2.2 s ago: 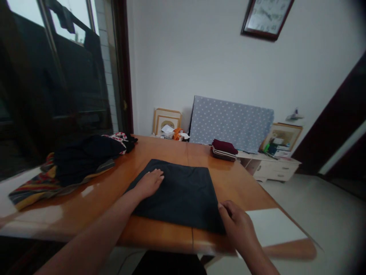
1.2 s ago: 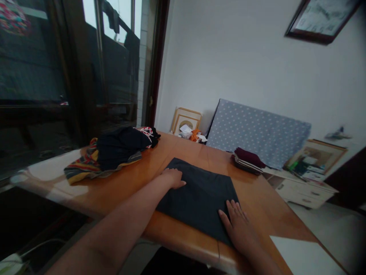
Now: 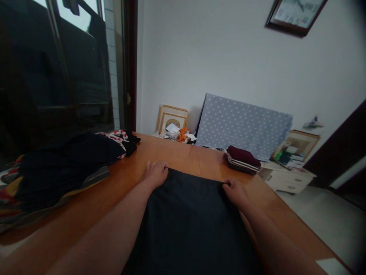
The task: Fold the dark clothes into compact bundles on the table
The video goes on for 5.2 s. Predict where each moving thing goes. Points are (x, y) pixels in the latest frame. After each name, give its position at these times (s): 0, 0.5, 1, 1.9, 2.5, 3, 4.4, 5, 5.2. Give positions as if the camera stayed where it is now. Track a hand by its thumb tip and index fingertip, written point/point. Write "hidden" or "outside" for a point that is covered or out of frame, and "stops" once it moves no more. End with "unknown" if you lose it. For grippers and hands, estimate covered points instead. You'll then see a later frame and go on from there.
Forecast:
left hand: (166, 170)/(167, 170) (169, 167)/(171, 163) (183, 182)/(181, 175) (170, 177)/(160, 168) (193, 197)/(183, 182) (162, 191)/(155, 182) (164, 217)/(160, 195) (164, 216)/(160, 195) (167, 232)/(166, 211)
right hand: (226, 186)/(225, 186) (228, 183)/(228, 179) (211, 191)/(215, 183) unknown

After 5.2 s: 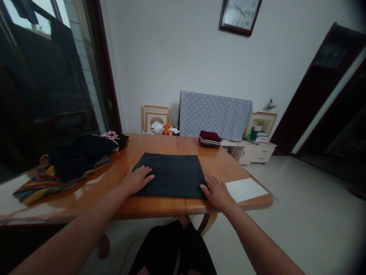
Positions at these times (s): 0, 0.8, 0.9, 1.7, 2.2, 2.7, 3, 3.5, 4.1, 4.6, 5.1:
left hand: (153, 178)/(153, 172) (159, 199)/(162, 191) (158, 197)/(161, 189) (138, 190)/(144, 185) (127, 190)/(131, 188) (134, 171)/(138, 171) (144, 160)/(144, 160) (141, 162)/(140, 166) (142, 162)/(140, 163) (141, 166)/(138, 162) (140, 165)/(137, 164)
right hand: (202, 187)/(205, 179) (198, 193)/(195, 193) (198, 191)/(196, 191) (196, 192)/(190, 186) (210, 189)/(206, 186) (210, 175)/(207, 177) (202, 163)/(199, 165) (201, 163)/(203, 168) (203, 166)/(204, 169) (202, 166)/(204, 169) (214, 160)/(213, 163)

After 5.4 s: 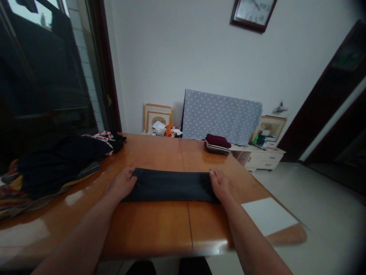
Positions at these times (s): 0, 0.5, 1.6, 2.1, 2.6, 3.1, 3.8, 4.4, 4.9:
dark gray garment: (172, 186) (171, 188) (171, 188) (171, 188) (171, 188) (171, 188) (173, 185) (179, 197) (179, 202)
left hand: (135, 177)/(134, 173) (134, 172)/(134, 167) (158, 186)/(152, 175) (159, 186)/(151, 174) (158, 186)/(151, 174) (146, 204)/(150, 183) (142, 200)/(146, 187) (128, 178)/(129, 173) (140, 184)/(140, 185)
right hand: (212, 174)/(210, 171) (200, 184)/(202, 176) (164, 178)/(170, 170) (175, 188)/(184, 177) (202, 189)/(208, 179) (214, 208)/(211, 191) (216, 192)/(211, 186) (232, 178)/(228, 177) (217, 186)/(219, 192)

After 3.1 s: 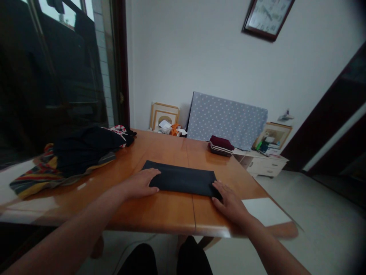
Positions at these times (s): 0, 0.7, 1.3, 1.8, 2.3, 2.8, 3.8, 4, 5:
dark gray garment: (180, 180) (180, 176) (188, 184) (185, 191) (186, 192) (183, 191) stops
left hand: (157, 189)/(161, 173) (153, 186)/(157, 176) (148, 163)/(147, 160) (153, 172)/(152, 173) (148, 170)/(150, 166) (158, 189)/(157, 177) (222, 206)/(221, 197) (222, 196)/(222, 195) (221, 203)/(223, 198)
right hand: (216, 199)/(214, 185) (218, 185)/(214, 180) (234, 173)/(230, 172) (220, 181)/(220, 187) (228, 182)/(225, 182) (230, 191)/(226, 191) (258, 196)/(254, 196) (258, 195)/(252, 195) (240, 203)/(242, 206)

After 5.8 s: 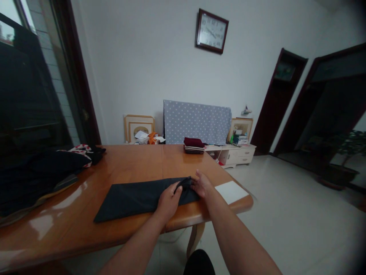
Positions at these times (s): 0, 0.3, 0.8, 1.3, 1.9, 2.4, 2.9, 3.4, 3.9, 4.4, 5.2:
left hand: (181, 188)/(184, 182) (186, 202)/(186, 186) (185, 205)/(184, 188) (186, 201)/(184, 190) (183, 204)/(183, 189) (181, 202)/(185, 192) (181, 199)/(184, 192) (181, 199)/(183, 191) (182, 201)/(184, 193) (182, 205)/(184, 194) (183, 206)/(183, 196)
right hand: (197, 172)/(192, 175) (195, 173)/(190, 178) (193, 173)/(188, 179) (193, 173)/(188, 179) (195, 172)/(189, 177) (193, 178)/(190, 180) (203, 188)/(204, 192) (196, 199)/(199, 203) (200, 199)/(198, 196) (197, 198)/(194, 193) (178, 178)/(178, 179)

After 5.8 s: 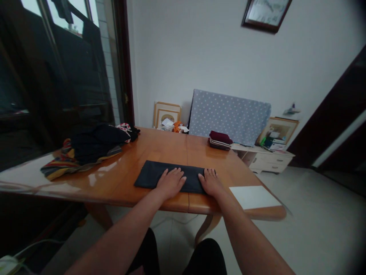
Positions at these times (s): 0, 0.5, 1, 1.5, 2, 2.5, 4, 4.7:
left hand: (185, 179)/(184, 174) (136, 162)/(136, 169) (148, 172)/(142, 176) (144, 170)/(142, 171) (169, 190)/(173, 182) (170, 192)/(173, 182) (141, 185)/(146, 183) (143, 185)/(135, 186)
right hand: (200, 176)/(206, 170) (200, 178)/(205, 171) (200, 178)/(205, 172) (200, 177)/(205, 171) (196, 179)/(196, 171) (186, 188)/(183, 186) (184, 191)/(184, 192) (178, 192)/(175, 192)

